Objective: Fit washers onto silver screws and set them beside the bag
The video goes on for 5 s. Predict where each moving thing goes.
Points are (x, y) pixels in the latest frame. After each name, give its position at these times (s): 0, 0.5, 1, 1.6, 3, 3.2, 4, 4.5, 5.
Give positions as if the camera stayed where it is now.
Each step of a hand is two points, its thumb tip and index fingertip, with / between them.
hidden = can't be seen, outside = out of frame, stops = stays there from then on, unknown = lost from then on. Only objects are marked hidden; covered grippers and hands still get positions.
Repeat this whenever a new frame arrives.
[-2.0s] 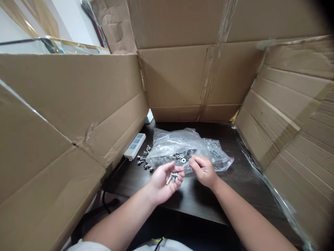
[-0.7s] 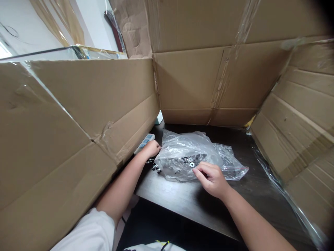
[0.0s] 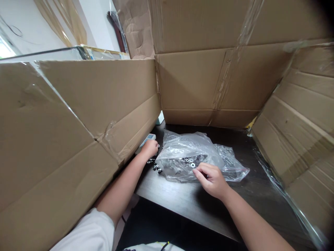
left hand: (159, 147)/(158, 150) (158, 138)/(158, 143) (184, 159)/(191, 163) (189, 163)/(192, 169) (184, 166)/(180, 171) (182, 163)/(182, 165) (186, 164)/(185, 167) (183, 163)/(184, 165) (187, 167)/(186, 168)
right hand: (196, 171)/(199, 178) (195, 171)/(199, 179) (191, 182)/(187, 179) (192, 183)/(186, 183) (184, 161)/(183, 162) (189, 157)/(189, 161) (197, 154)/(194, 158) (189, 158)/(188, 158) (190, 161)/(187, 163)

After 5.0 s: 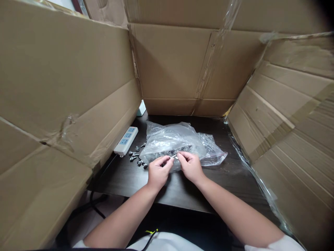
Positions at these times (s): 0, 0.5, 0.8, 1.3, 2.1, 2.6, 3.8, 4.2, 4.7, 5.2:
flat silver washer: (177, 155) (177, 168) (181, 177) (179, 177) (181, 158) stops
left hand: (174, 160)/(174, 162) (172, 156)/(171, 160) (171, 156)/(170, 157) (171, 157)/(170, 157) (176, 162)/(176, 161) (175, 159)/(175, 160) (177, 161)/(177, 161) (177, 162)/(178, 161) (177, 162)/(178, 164) (179, 159)/(176, 165)
right hand: (177, 154)/(174, 156) (184, 152)/(177, 149) (180, 163)/(176, 161) (184, 179)/(187, 183) (184, 158)/(184, 165) (180, 162)/(180, 166) (180, 161)/(179, 157) (182, 158)/(179, 154) (182, 161)/(178, 157) (183, 162)/(179, 159)

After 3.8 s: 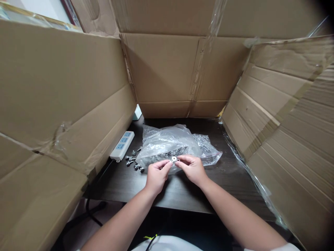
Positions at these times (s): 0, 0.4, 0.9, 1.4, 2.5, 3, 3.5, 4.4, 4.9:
left hand: (173, 163)/(173, 163) (173, 164)/(174, 163) (173, 164)/(174, 166) (174, 161)/(171, 167) (173, 163)/(176, 165) (174, 162)/(175, 162) (175, 161)/(175, 163) (176, 162)/(177, 165) (177, 167)/(177, 173)
right hand: (176, 163)/(175, 159) (178, 160)/(174, 156) (177, 162)/(174, 159) (179, 164)/(174, 161) (179, 160)/(175, 160) (178, 163)/(176, 157) (178, 158)/(178, 163) (179, 157)/(179, 168) (176, 166)/(176, 167)

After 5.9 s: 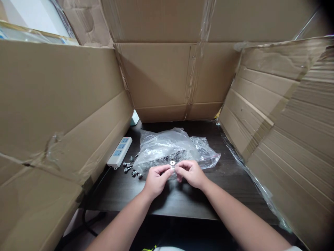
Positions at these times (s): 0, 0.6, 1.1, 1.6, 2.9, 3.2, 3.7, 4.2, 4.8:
left hand: (175, 170)/(177, 175) (174, 170)/(175, 173) (174, 169)/(176, 173) (174, 170)/(176, 170) (172, 166)/(173, 167) (173, 168)/(174, 168) (175, 170)/(177, 173) stops
right hand: (175, 168)/(177, 172) (177, 168)/(175, 166) (175, 172)/(176, 168) (174, 171)/(176, 170) (175, 169)/(175, 166) (175, 163)/(175, 174) (174, 165)/(176, 175) (176, 164)/(178, 177) (178, 160)/(178, 174)

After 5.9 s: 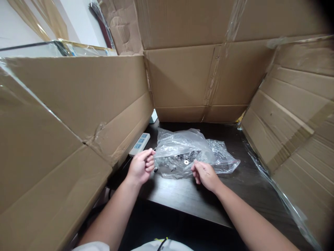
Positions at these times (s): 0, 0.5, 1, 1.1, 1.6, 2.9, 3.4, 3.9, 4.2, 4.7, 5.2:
silver screw: hidden hidden hidden (187, 167) (189, 164) (181, 158) (181, 158) (183, 160) (182, 159) (183, 160) (184, 161)
flat silver washer: (186, 162) (186, 162) (186, 162) (186, 162) (186, 162) (184, 155) (180, 159) (181, 160) stops
left hand: (154, 151)/(155, 155) (186, 161)/(189, 166) (187, 159)/(190, 161) (186, 159)/(190, 161) (189, 162)/(189, 166) (181, 160)/(182, 158) (180, 159)/(179, 160) (181, 161)/(181, 162) (181, 160)/(182, 160) (182, 159)/(182, 163) (182, 162)/(184, 161)
right hand: (194, 160)/(193, 172) (189, 178)/(187, 176) (190, 172)/(185, 172) (192, 170)/(185, 167) (195, 166)/(189, 161) (185, 155)/(182, 156) (186, 155)/(182, 154) (181, 151)/(179, 153) (187, 154)/(184, 154) (186, 161)/(185, 159) (187, 159)/(185, 161)

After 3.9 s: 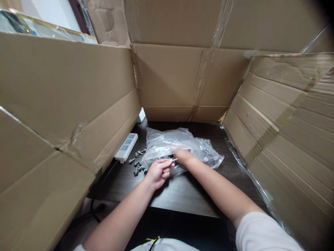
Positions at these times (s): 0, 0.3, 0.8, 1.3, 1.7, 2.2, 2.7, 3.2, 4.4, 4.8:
right hand: (171, 152)/(169, 153) (178, 154)/(174, 154) (178, 161)/(176, 160) (178, 159)/(176, 161) (182, 155)/(177, 160) (182, 158)/(180, 170) (178, 164)/(177, 165) (179, 165)/(178, 163) (178, 165)/(177, 160) (182, 158)/(178, 161)

